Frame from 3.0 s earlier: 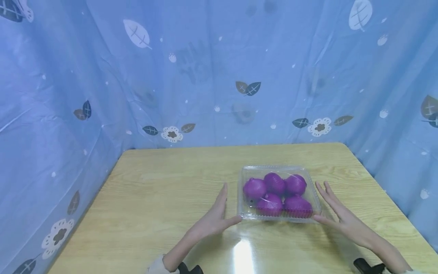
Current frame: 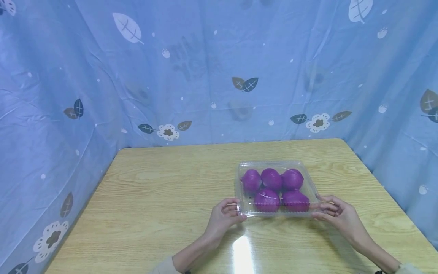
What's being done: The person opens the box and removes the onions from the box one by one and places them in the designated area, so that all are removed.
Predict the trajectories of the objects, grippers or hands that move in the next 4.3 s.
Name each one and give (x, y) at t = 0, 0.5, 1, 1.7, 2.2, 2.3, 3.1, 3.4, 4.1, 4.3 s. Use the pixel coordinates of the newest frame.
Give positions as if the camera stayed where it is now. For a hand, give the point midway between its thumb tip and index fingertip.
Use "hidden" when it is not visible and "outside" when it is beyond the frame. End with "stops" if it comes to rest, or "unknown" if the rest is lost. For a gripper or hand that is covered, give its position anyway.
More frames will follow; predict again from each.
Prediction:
clear plastic clamshell box: (276, 190) (277, 191) (276, 190) (275, 189) (276, 187) (276, 186) (286, 190) stops
left hand: (244, 211) (243, 214) (244, 216) (240, 192) (240, 175) (240, 170) (249, 157) (250, 158) (254, 165) (252, 160)
right hand: (316, 209) (317, 210) (314, 211) (319, 201) (313, 216) (313, 218) (331, 235) (332, 239) (337, 237) (337, 233)

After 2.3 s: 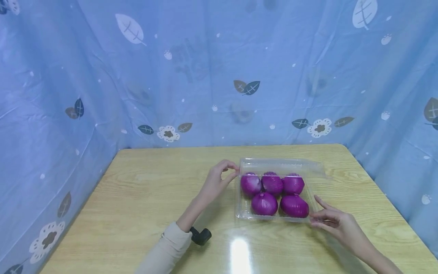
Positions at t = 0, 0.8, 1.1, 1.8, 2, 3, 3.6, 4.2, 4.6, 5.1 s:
clear plastic clamshell box: (276, 191) (288, 194) (287, 196) stops
small purple onion: (250, 184) (250, 184) (250, 184) (250, 184) (250, 184) (267, 195) (268, 196) (267, 195) (255, 183) (249, 180)
left hand: (240, 173) (250, 160) (250, 161) (254, 168) (252, 163) (272, 192) (272, 202) (270, 194) (256, 177) (251, 172)
right hand: (314, 224) (332, 242) (333, 247) (338, 244) stops

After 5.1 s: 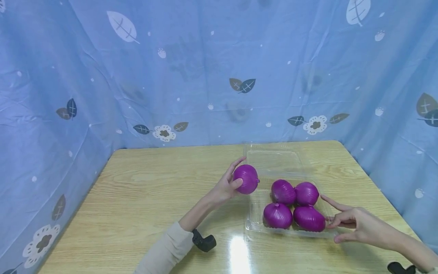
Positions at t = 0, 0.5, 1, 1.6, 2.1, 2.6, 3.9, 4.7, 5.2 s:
small purple onion: (245, 179) (243, 175) (247, 184) (232, 199) (226, 170) (228, 155) (234, 159) stops
left hand: (248, 171) (240, 170) (248, 182) (235, 200) (228, 170) (230, 155) (235, 159) (230, 155) (235, 169)

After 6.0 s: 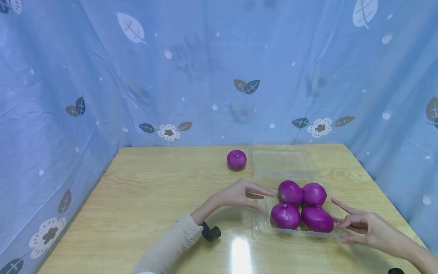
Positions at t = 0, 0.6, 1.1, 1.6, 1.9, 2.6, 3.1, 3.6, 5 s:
squat purple onion: (285, 216) (285, 216) (285, 216) (285, 215) (278, 211) (262, 200) (239, 204) (233, 210) (214, 160)
left hand: (269, 205) (284, 201) (288, 212) (293, 218) (290, 215) (271, 206) (248, 211) (239, 218) (220, 160)

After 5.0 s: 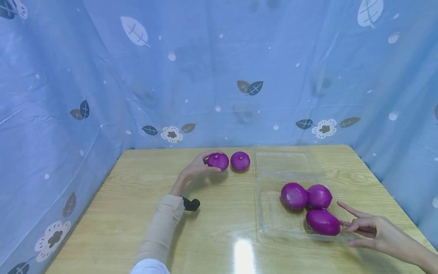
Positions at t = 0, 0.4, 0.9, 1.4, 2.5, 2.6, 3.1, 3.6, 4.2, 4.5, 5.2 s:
left hand: (223, 162) (222, 160) (219, 160) (221, 160) (223, 159) (222, 160) (217, 160) (216, 161) (216, 161) (213, 160) (211, 156)

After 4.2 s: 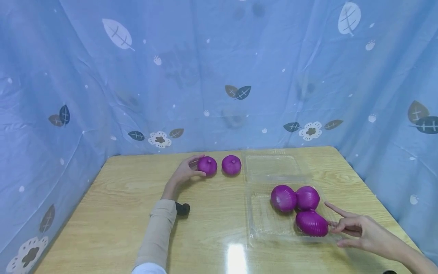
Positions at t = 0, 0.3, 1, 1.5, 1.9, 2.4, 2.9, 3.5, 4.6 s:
round purple onion: (283, 199) (283, 199) (283, 199) (283, 199) (283, 199) (283, 199) (283, 199) (284, 205) (264, 186)
left hand: (206, 165) (203, 165) (201, 161) (219, 175) (243, 191) (272, 196) (283, 197) (290, 207) (268, 188)

